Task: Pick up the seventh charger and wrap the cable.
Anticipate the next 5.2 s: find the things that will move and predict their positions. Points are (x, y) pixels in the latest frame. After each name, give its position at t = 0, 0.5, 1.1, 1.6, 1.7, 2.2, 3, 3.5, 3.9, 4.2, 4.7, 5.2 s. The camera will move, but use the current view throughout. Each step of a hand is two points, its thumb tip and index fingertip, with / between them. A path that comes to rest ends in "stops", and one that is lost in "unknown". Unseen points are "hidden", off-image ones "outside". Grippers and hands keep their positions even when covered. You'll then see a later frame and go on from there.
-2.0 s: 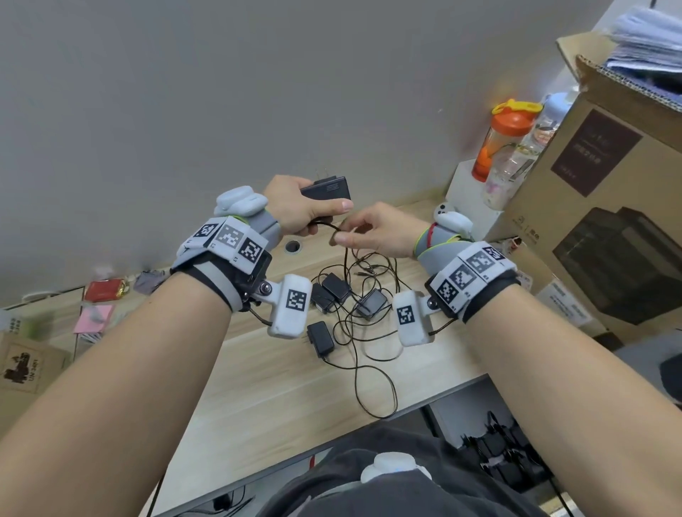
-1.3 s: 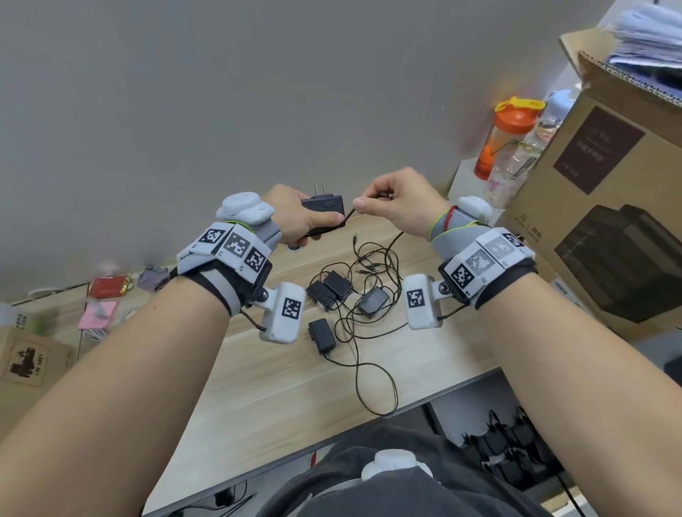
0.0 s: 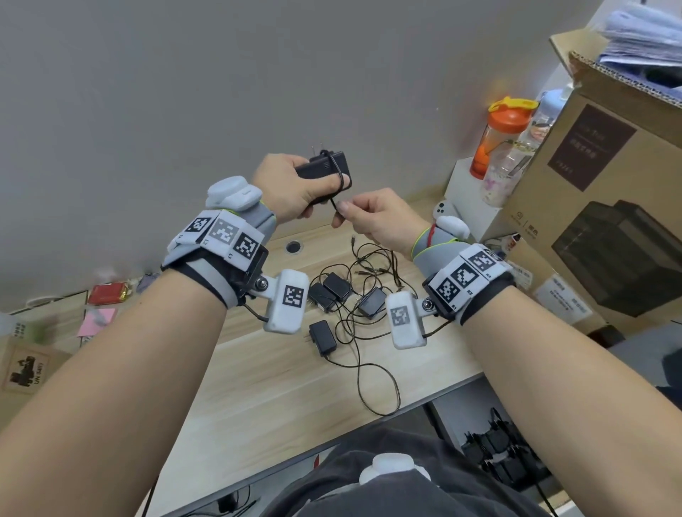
black charger with cable (seventh): (325, 174) (322, 203) (352, 196) (325, 184) (326, 190) (353, 207) (344, 175) (344, 208) (361, 202) (349, 174) (325, 183) (334, 187)
left hand: (347, 177)/(328, 189) (348, 214)/(317, 213) (377, 212)/(343, 203) (345, 189)/(316, 192) (344, 201)/(317, 196) (374, 226)/(344, 210) (358, 170)/(336, 176) (354, 217)/(339, 209) (368, 213)/(356, 202) (363, 182)/(346, 180) (338, 192)/(319, 186) (346, 197)/(342, 178)
right hand: (341, 201)/(337, 223) (335, 199)/(343, 210) (357, 182)/(358, 201) (339, 203)/(341, 213) (341, 197)/(344, 208) (352, 172)/(363, 176) (353, 202)/(346, 214) (361, 170)/(369, 183) (370, 166)/(375, 186) (363, 190)/(360, 209) (348, 204)/(354, 219) (353, 194)/(353, 206)

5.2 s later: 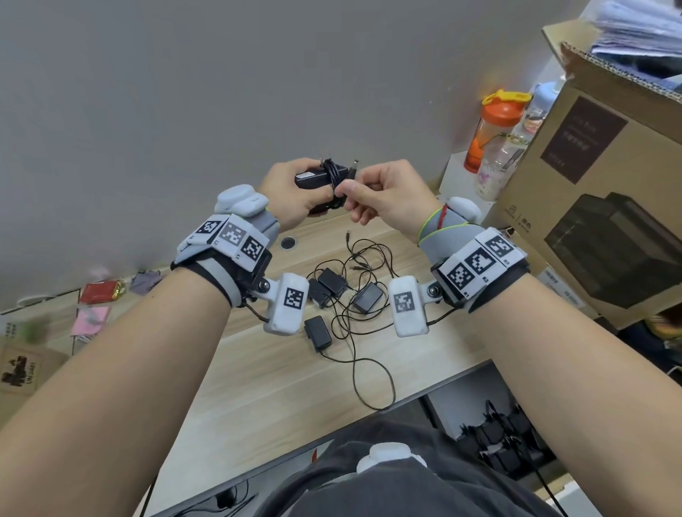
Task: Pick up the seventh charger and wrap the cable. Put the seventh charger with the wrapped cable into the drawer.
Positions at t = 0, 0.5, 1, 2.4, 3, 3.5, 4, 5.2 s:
black charger with cable (seventh): (325, 181) (328, 185) (334, 183) (340, 201) (350, 207) (389, 238) (476, 342) (466, 408)
left hand: (338, 191)/(334, 172) (334, 188)/(333, 173) (343, 192)/(336, 170) (369, 180)/(349, 199) (379, 211)/(358, 218) (395, 208)/(395, 238) (469, 340)/(464, 345) (456, 420)/(453, 409)
right hand: (344, 188)/(345, 200) (334, 197)/(339, 216) (344, 187)/(357, 181) (358, 176)/(366, 175) (364, 179)/(370, 186) (402, 226)/(395, 233) (488, 338)/(480, 335) (472, 401)/(471, 399)

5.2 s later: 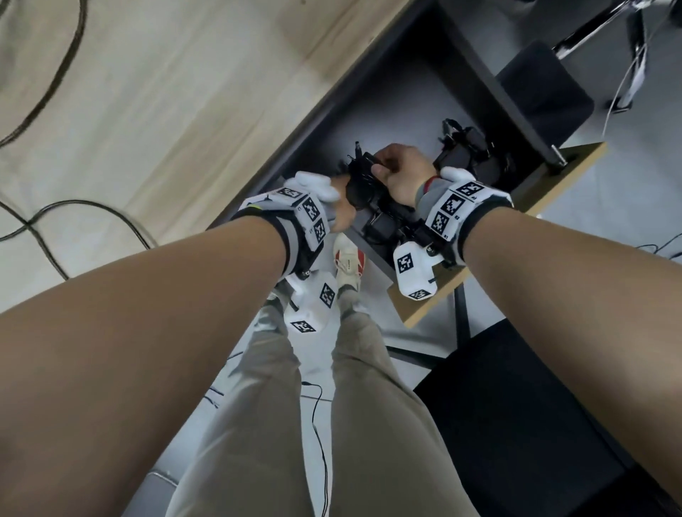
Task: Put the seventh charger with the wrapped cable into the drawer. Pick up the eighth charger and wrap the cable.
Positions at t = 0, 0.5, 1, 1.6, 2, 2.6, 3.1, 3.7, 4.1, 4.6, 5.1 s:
black charger with cable (seventh): (363, 183) (365, 192) (367, 181) (344, 204) stops
left hand: (350, 210)/(348, 190) (353, 214)/(348, 191) (375, 216)/(372, 197) (169, 110)/(174, 102) outside outside unknown
right hand: (373, 165)/(374, 161) (379, 176)/(383, 180) (397, 176)/(389, 176) (254, 34)/(239, 50) outside outside unknown

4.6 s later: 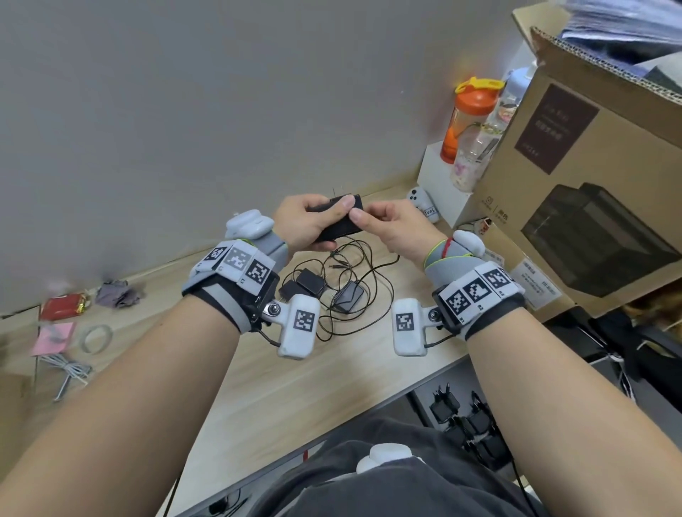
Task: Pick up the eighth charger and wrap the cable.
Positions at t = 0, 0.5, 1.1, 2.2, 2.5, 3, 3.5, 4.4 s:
black charger with cable (eighth): (337, 217) (315, 214) (341, 243) (336, 239) (344, 228) (318, 201) (342, 229) (325, 214)
left hand: (353, 196)/(345, 214) (339, 199)/(317, 211) (365, 235)/(344, 236) (358, 233)/(337, 229) (360, 225)/(346, 218) (344, 188)/(320, 194) (363, 230)/(340, 223) (348, 210)/(325, 209)
right hand: (354, 210)/(353, 226) (382, 215)/(394, 230) (367, 190)/(373, 201) (356, 189)/(357, 200) (362, 192)/(359, 207) (339, 221)/(337, 237) (356, 192)/(366, 195) (345, 211)/(348, 219)

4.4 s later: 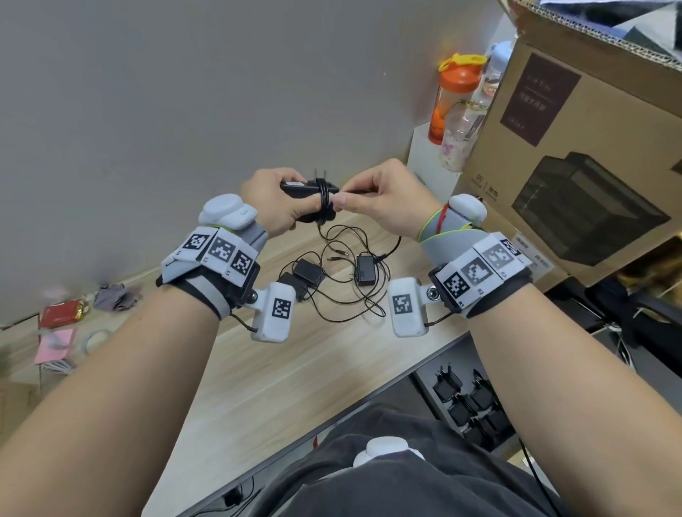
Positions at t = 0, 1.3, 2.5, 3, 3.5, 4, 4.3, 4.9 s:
black charger with cable (eighth): (310, 198) (306, 175) (330, 185) (339, 192) (335, 196) (334, 202) (344, 219) (350, 222)
left hand: (335, 194)/(312, 194) (331, 159)/(308, 173) (325, 180)/(324, 164) (339, 186)/(330, 182) (330, 190)/(328, 183) (340, 158)/(337, 192) (357, 186)/(357, 209) (367, 195)/(361, 218)
right hand: (332, 195)/(335, 203) (334, 206)/(331, 220) (334, 191)/(356, 178) (352, 172)/(360, 164) (348, 192)/(356, 167) (347, 178)/(344, 177) (363, 167)/(369, 172) (362, 184)/(363, 186)

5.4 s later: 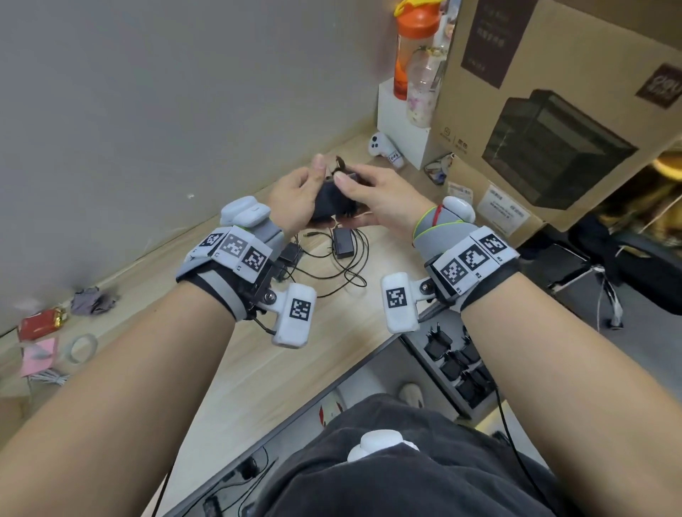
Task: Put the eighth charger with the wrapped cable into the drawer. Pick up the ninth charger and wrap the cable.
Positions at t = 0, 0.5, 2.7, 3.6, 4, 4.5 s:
black charger with cable (eighth): (336, 196) (434, 259) (458, 328) hidden hidden hidden
left hand: (326, 152)/(331, 193) (414, 252)/(414, 255) (451, 362)/(442, 360) (391, 281)/(394, 282) (298, 278)/(276, 271) (273, 286)/(269, 261)
right hand: (337, 174)/(328, 181) (431, 263)/(434, 249) (463, 331)/(473, 317) (415, 256)/(413, 256) (333, 266)/(331, 269) (298, 276)/(292, 266)

